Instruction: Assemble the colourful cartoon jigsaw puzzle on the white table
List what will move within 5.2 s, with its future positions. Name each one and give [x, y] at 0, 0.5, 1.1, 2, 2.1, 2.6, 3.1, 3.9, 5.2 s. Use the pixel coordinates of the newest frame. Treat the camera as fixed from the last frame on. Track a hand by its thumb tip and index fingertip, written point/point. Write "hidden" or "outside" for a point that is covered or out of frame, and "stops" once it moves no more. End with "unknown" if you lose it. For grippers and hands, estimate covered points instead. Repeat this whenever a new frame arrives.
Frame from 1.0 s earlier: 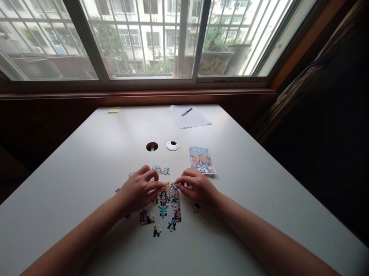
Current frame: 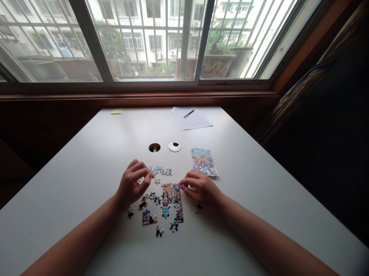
left hand: [151, 174]/[153, 180] [142, 166]/[143, 181] [142, 166]/[144, 181] [142, 166]/[143, 181] [142, 166]/[143, 181] [142, 166]/[143, 181] [142, 165]/[143, 180] [146, 168]/[148, 180] [156, 183]/[159, 179]

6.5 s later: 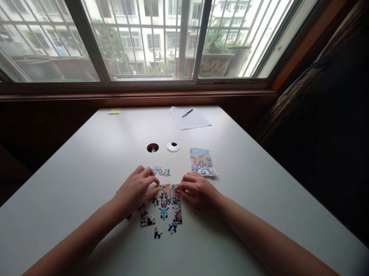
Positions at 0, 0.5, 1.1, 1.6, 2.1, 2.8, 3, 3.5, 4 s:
left hand: [158, 189]/[159, 185] [159, 188]/[159, 186] [159, 188]/[159, 186] [159, 189]/[159, 185] [154, 186]/[158, 185] [156, 192]/[161, 193] [154, 186]/[155, 188] [135, 164]/[136, 175] [133, 163]/[133, 175]

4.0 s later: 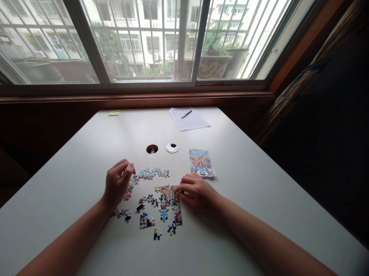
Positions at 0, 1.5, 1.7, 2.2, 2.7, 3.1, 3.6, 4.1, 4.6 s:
left hand: [132, 164]/[133, 177] [124, 162]/[126, 174] [124, 162]/[126, 174] [124, 162]/[125, 174] [123, 163]/[125, 174] [123, 164]/[124, 175] [114, 160]/[115, 172] [122, 180]/[122, 180] [119, 193]/[120, 194]
right hand: [179, 193]/[176, 194] [179, 192]/[177, 193] [179, 192]/[176, 193] [179, 192]/[176, 193] [179, 192]/[176, 192] [183, 182]/[179, 185] stops

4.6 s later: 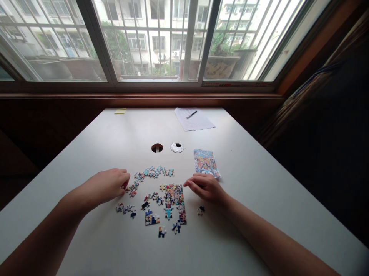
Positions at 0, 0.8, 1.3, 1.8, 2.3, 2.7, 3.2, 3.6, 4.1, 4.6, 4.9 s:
red multicoloured puzzle piece: [127, 189] [127, 189] [156, 188] [161, 191] [161, 191] [160, 192] [160, 192] [161, 192] [161, 192] [162, 193] hidden
left hand: [124, 190]/[124, 191] [129, 190]/[127, 192] [151, 186]/[150, 190] [159, 189]/[160, 193] [159, 188]/[160, 192] [160, 189]/[160, 191] [157, 194]/[161, 193] [155, 195]/[156, 193] [158, 195]/[164, 189] [159, 195]/[166, 193] [159, 195]/[167, 194]

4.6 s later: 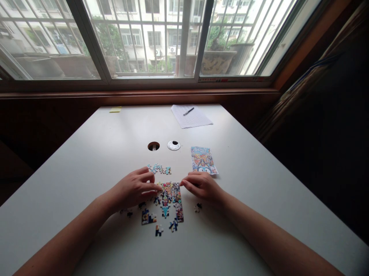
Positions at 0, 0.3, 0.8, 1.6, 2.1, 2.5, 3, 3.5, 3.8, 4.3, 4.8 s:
left hand: [156, 193]/[163, 191] [156, 194]/[164, 192] [155, 194]/[164, 193] [141, 174]/[144, 179] [142, 174]/[145, 180] [142, 175]/[146, 180] [142, 175]/[145, 181] [148, 184]/[151, 186] [153, 199]/[160, 198] [151, 199]/[157, 199] [149, 193]/[153, 194]

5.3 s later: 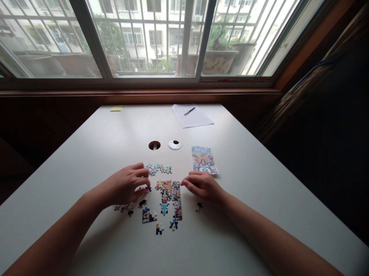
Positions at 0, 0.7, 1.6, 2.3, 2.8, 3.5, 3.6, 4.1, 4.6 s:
left hand: [146, 190]/[150, 190] [141, 176]/[145, 177] [113, 150]/[118, 156] [114, 150]/[118, 156] [114, 150]/[119, 156] [117, 151]/[120, 157] stops
right hand: [185, 183]/[183, 188] [186, 181]/[181, 184] [185, 178]/[181, 179] [184, 180]/[179, 182] [185, 178]/[175, 170] [176, 187]/[171, 170] [176, 187]/[171, 170] [179, 185]/[172, 171] [185, 182]/[176, 169]

